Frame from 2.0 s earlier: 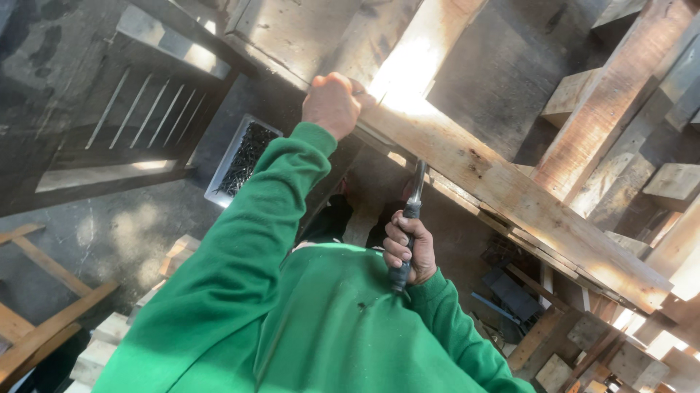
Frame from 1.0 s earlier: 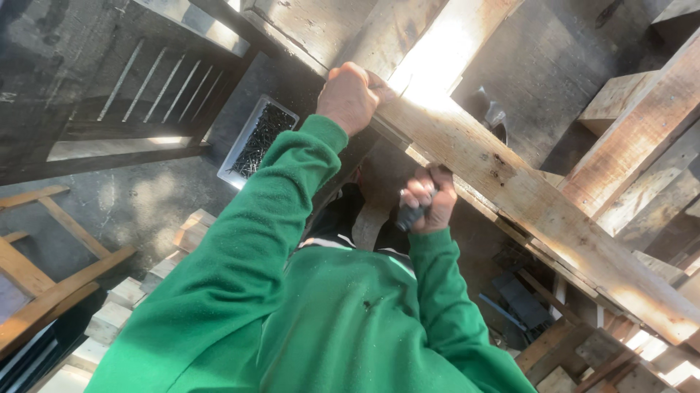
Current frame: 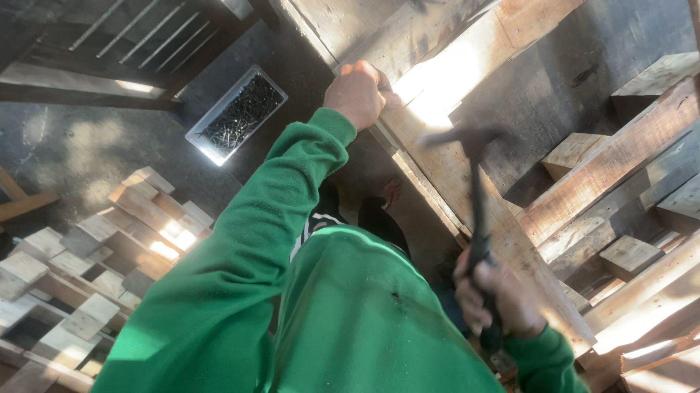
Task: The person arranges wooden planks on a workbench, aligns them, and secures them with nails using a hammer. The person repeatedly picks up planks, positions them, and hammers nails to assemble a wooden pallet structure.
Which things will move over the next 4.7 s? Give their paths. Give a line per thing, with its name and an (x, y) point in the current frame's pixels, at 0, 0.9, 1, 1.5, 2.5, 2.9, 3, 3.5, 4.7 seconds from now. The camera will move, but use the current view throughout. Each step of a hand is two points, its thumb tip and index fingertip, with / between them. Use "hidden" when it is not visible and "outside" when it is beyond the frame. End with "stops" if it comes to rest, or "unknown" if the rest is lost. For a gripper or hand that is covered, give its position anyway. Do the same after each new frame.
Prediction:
claw hammer with black grip: (479, 224) (497, 178) (485, 191) (473, 184) (436, 155) (506, 118) outside (538, 124) (521, 343)
left hand: (398, 100)/(386, 93) (393, 98)/(384, 94) (391, 98)/(384, 95) (402, 81)/(394, 82) (328, 31)/(339, 47) (324, 46)/(337, 59) (326, 57)/(337, 71) (317, 57)/(323, 62) (585, 172)/(579, 174)
right hand: (482, 263)/(468, 271) (486, 204)/(472, 212) (475, 210)/(463, 220) (469, 213)/(452, 224) (451, 176)/(444, 187) (474, 194)/(475, 185) (502, 197)/(501, 185) (513, 184)/(491, 179) (500, 356)/(482, 346)

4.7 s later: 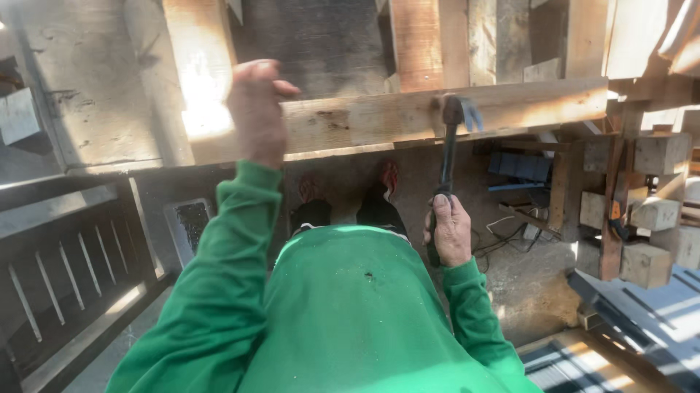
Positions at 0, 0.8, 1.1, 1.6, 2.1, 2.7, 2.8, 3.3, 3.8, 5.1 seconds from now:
claw hammer with black grip: (446, 175) outside outside outside (548, 81) (487, 196) (480, 196) (474, 164) (622, 76) (483, 156)
left hand: (259, 66)/(269, 67) (386, 8)/(375, 21) (387, 8)/(376, 21) (390, 12)/(376, 26) outside/(379, 10) (407, 15)/(405, 11) (401, 19)/(394, 22) (408, 24)/(396, 33) (414, 18)/(403, 28) (408, 14)/(409, 8)
right hand: (440, 201)/(432, 208) outside/(465, 7) outside outside (539, 122)/(527, 108) (482, 222)/(476, 217) (476, 219)/(472, 213) (487, 211)/(486, 192) (605, 96)/(597, 105) (476, 173)/(470, 169)

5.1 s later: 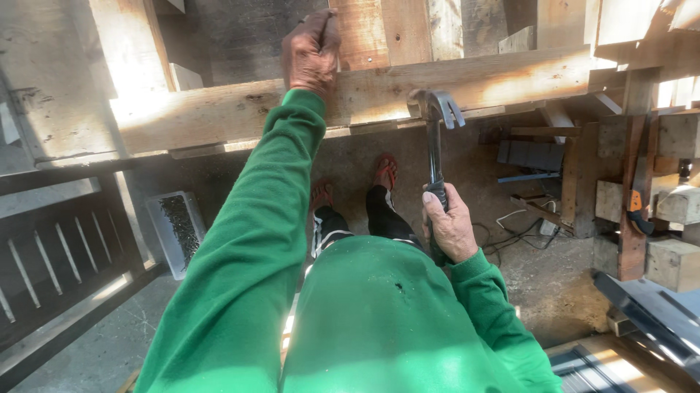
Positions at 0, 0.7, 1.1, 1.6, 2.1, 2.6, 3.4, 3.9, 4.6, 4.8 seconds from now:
claw hammer with black grip: (435, 175) (427, 179) (440, 170) (463, 182) (442, 191) (441, 178) (444, 167) (581, 187) (535, 142) (551, 147)
small steel nail: hidden (397, 82) (394, 86) (390, 98) (390, 98) (390, 98) (390, 98) (390, 98) hidden hidden
left hand: (335, 22)/(337, 15) (392, 94)/(394, 85) (392, 98)/(394, 92) (333, 36)/(338, 22) (275, 1)/(292, 4) (344, 11)/(330, 41) (353, 11)/(345, 39) (354, 8)/(349, 35) (331, 31)/(326, 54) (341, 12)/(341, 34)
right hand: (425, 195)/(423, 189) (419, 197)/(419, 208) (421, 199)/(418, 204) (441, 214)/(435, 215) (435, 210)/(428, 221) (428, 201)/(423, 210) (431, 196)/(427, 201) (507, 238)/(481, 213) (523, 130)/(517, 148) (541, 142)/(532, 154)

